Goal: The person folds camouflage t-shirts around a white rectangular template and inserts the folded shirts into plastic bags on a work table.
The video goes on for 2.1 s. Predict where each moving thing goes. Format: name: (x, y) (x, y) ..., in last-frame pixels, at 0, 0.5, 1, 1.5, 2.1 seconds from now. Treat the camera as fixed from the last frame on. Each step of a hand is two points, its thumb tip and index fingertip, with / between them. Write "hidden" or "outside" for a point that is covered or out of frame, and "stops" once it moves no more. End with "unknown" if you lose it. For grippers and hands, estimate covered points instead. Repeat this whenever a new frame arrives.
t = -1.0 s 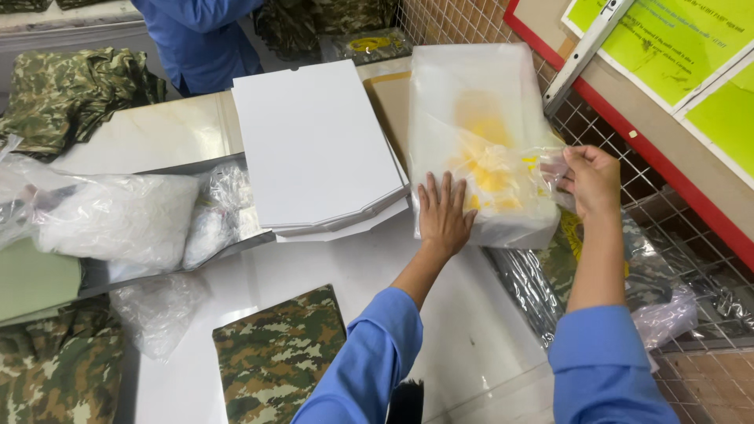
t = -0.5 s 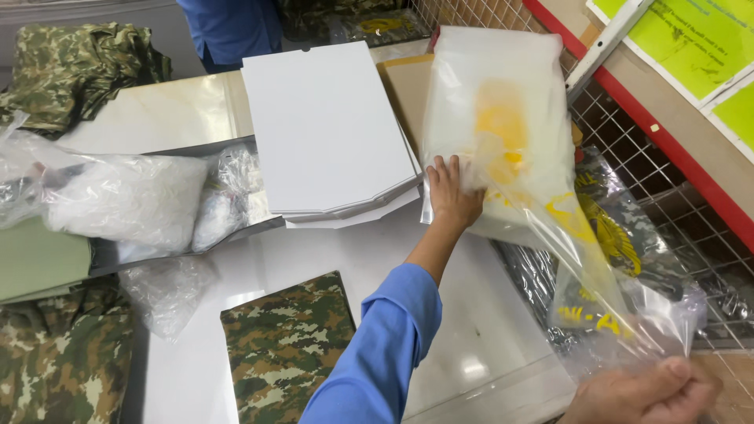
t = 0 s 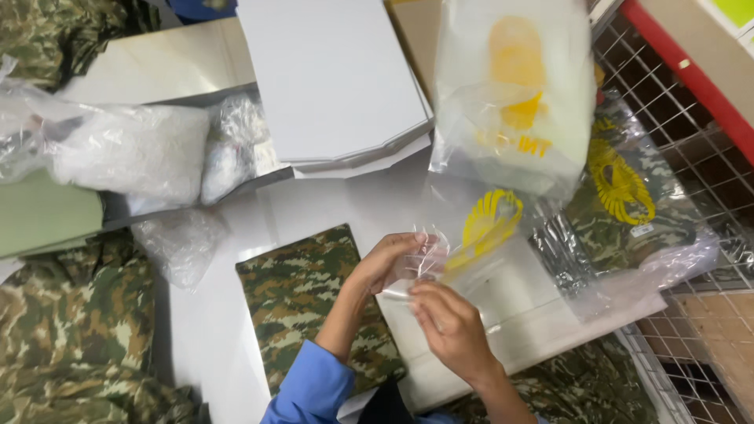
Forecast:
clear plastic bag with yellow emblem: (489, 221) (331, 330) (278, 286) (281, 284) (288, 285)
left hand: (416, 240)/(436, 247) (258, 301)/(243, 295) (304, 320)/(290, 290) (269, 377)/(256, 373) (308, 361)/(306, 359)
right hand: (421, 314)/(416, 306) (394, 293)/(397, 280) (318, 312)/(308, 297) (299, 372)/(296, 369) (336, 372)/(349, 372)

